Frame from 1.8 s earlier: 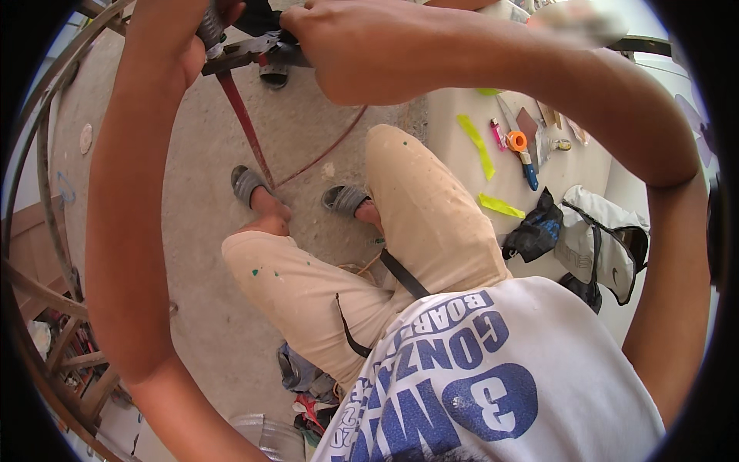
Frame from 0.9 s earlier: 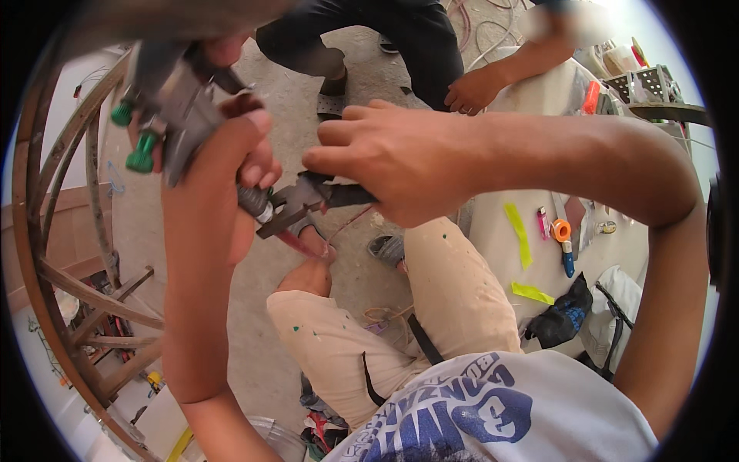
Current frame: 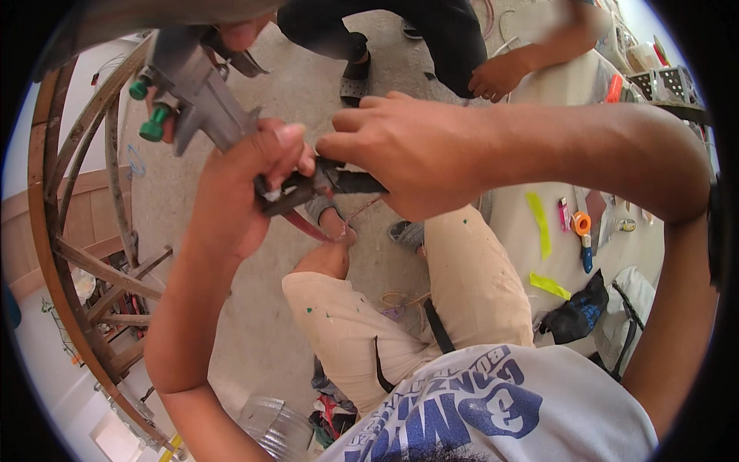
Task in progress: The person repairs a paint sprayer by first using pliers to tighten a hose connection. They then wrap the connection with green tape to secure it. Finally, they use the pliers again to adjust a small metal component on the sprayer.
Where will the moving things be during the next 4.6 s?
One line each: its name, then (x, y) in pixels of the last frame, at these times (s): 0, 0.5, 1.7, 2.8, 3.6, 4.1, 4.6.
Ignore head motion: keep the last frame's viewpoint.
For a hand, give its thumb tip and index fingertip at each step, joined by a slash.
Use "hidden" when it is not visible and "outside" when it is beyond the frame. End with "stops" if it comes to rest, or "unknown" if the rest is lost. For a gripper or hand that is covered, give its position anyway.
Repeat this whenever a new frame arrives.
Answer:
black-handled pliers: (321, 182) (353, 180) (450, 206) (489, 260) (509, 224) (524, 158) (388, 152)
metal paint spray gun: (202, 92) (228, 94) (278, 118) (285, 123) (292, 111) (293, 113) (283, 102)
red air hose: (309, 229) (308, 216) (323, 219) (337, 231) (336, 222) stops
left hand: (285, 130)/(268, 166) (316, 153)/(287, 172) (290, 60)/(287, 53) (274, 27)/(266, 28) (294, 16)/(278, 35) (291, 18)/(277, 31) (292, 20)/(274, 40)
right hand: (395, 178)/(341, 156) (406, 170)/(346, 154) (462, 251)/(452, 217) (502, 294)/(484, 263) (524, 271)/(492, 216) (509, 223)/(484, 155) (472, 187)/(404, 133)

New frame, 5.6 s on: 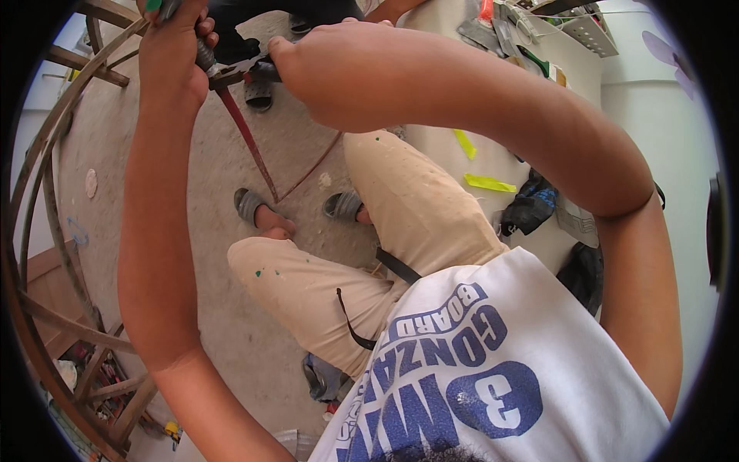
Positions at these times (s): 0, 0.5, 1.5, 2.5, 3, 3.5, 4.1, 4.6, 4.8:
black-handled pliers: (261, 70) (264, 67) (254, 73) (255, 83) (257, 80) (265, 74) (271, 64) (266, 69) (309, 58)
metal paint spray gun: (173, 12) (166, 6) outside (143, 7) (146, 0) outside outside hidden hidden
red air hose: (247, 139) (248, 140) (249, 140) (242, 151) (242, 148) (243, 138) (245, 121) (252, 134) (251, 145)
left hand: outside outside/(193, 6) outside/(200, 1) (222, 10)/(194, 27) (221, 15)/(195, 32) (226, 13)/(203, 23) (234, 8)/(214, 7) (222, 19)/(202, 15) (214, 23)/(199, 23)
right hand: (343, 81)/(317, 58) (334, 72)/(310, 47) (326, 89)/(301, 66) (347, 87)/(283, 55) (345, 79)/(280, 54) (345, 80)/(279, 57) (346, 78)/(276, 60) (337, 86)/(264, 63) (381, 88)/(311, 66)

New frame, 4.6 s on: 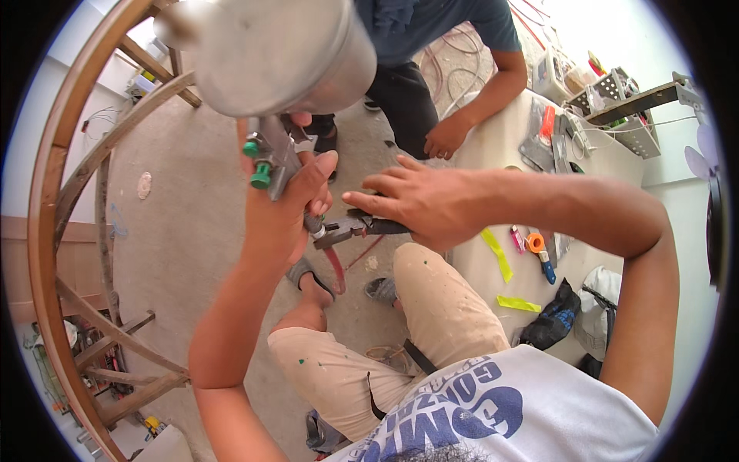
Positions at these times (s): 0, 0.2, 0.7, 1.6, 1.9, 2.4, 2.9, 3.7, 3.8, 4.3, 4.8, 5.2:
black-handled pliers: (360, 226) (392, 217) (527, 284) (534, 274) (538, 281) stops
metal paint spray gun: (275, 133) (277, 123) (263, 109) (244, 108) stops
red air hose: (337, 268) (330, 264) (322, 236) (318, 247) (310, 249) (301, 245) (301, 220) (306, 227) (300, 214) (298, 224) (303, 215) (336, 233)
left hand: (326, 162)/(304, 138) (314, 151)/(297, 136) (287, 152)/(274, 138) (285, 197)/(288, 187) (275, 206)/(277, 196) (293, 233)/(284, 223) (278, 234)/(271, 222) (280, 213)/(285, 200) (282, 213)/(291, 196) (301, 233)/(286, 223) (268, 240)/(268, 220) (230, 295)/(216, 266)
right hand: (409, 226)/(352, 193) (445, 238)/(391, 200) (521, 302)/(532, 276) (535, 278)/(538, 267) (551, 232)/(550, 227) (500, 228)/(497, 217) (523, 255)/(531, 244) (444, 151)/(445, 152) (452, 144)/(452, 146) (424, 116)/(428, 118) (424, 130)/(424, 126) (416, 154)/(409, 148)

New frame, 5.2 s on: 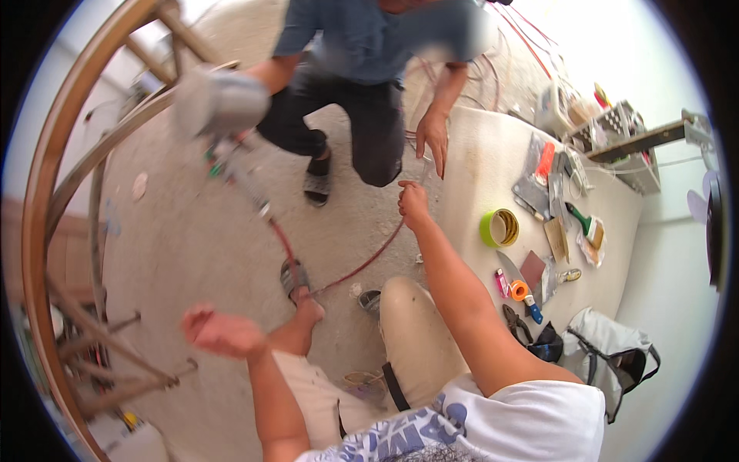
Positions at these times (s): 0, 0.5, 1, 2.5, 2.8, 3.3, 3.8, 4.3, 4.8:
long green tape strip: (468, 288) (468, 288) (468, 288) (468, 288) (468, 288) (468, 288) (470, 278) (475, 281) (406, 409)
left hand: (206, 335)/(193, 306) (346, 378)/(343, 367) (328, 342)/(329, 338) (410, 284)/(401, 279) (425, 373)/(406, 356) outside outside (315, 428)/(310, 412) (377, 417)/(375, 407)
right hand: (404, 188)/(397, 181) (455, 179)/(456, 170) (441, 156)/(437, 150) (421, 248)/(416, 243) (396, 335)/(386, 332) (377, 453)/(359, 444) (469, 272)/(476, 259) (468, 274)/(469, 269) (406, 418)/(402, 405)

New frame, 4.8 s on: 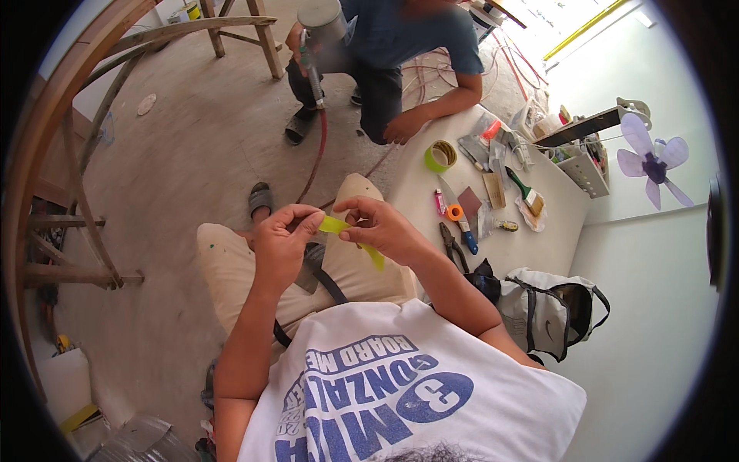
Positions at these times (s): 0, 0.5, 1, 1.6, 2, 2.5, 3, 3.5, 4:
red air hose: (319, 159) (319, 159) (319, 159) (319, 159) (314, 144) (306, 157) (259, 190) (254, 181) (288, 110)
long green tape strip: (342, 228) (304, 213) (323, 149) (331, 122) (345, 128) (329, 104) (291, 92) (287, 88) (300, 82)
left hand: (316, 216)/(316, 213) (254, 219)/(255, 217) (274, 159)/(277, 159) (302, 117)/(306, 114) (303, 119)/(315, 114) (296, 104)/(303, 101) (291, 96)/(296, 99) (285, 91)/(293, 93) (278, 97)/(284, 92)
right hand: (340, 231)/(339, 225) (345, 206)/(342, 208) (359, 146)/(358, 145) (349, 131)/(353, 122) (359, 111)/(366, 108) (311, 74)/(319, 82) (274, 57)/(290, 52) (271, 54)/(287, 51) (301, 68)/(303, 64)

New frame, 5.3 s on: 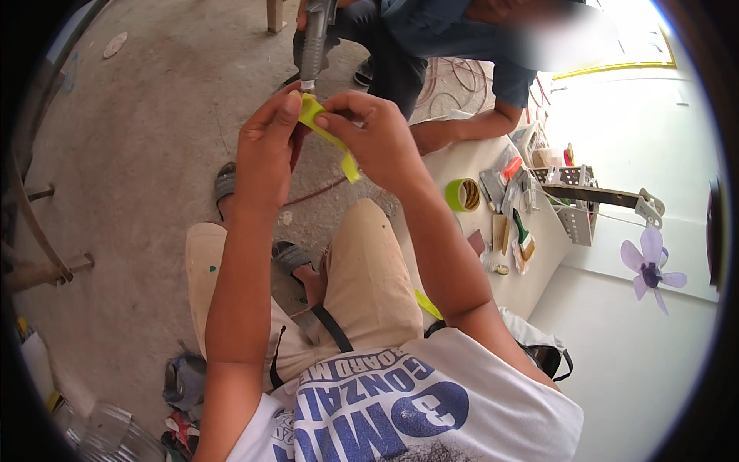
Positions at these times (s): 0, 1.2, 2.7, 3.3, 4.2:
red air hose: (297, 148) (294, 192) (349, 182) (335, 168) (229, 239)
long green tape strip: (323, 125) (315, 110) (301, 105) (289, 109) (291, 114)
left hand: (289, 97)/(303, 86) (298, 96)/(311, 102) (293, 110)/(289, 102) (290, 117)/(293, 112) (312, 109)/(315, 115)
right hand: (320, 121)/(326, 112) (314, 101)/(325, 97) (312, 101)/(309, 98) (298, 101)/(293, 95) (276, 106)/(282, 91)

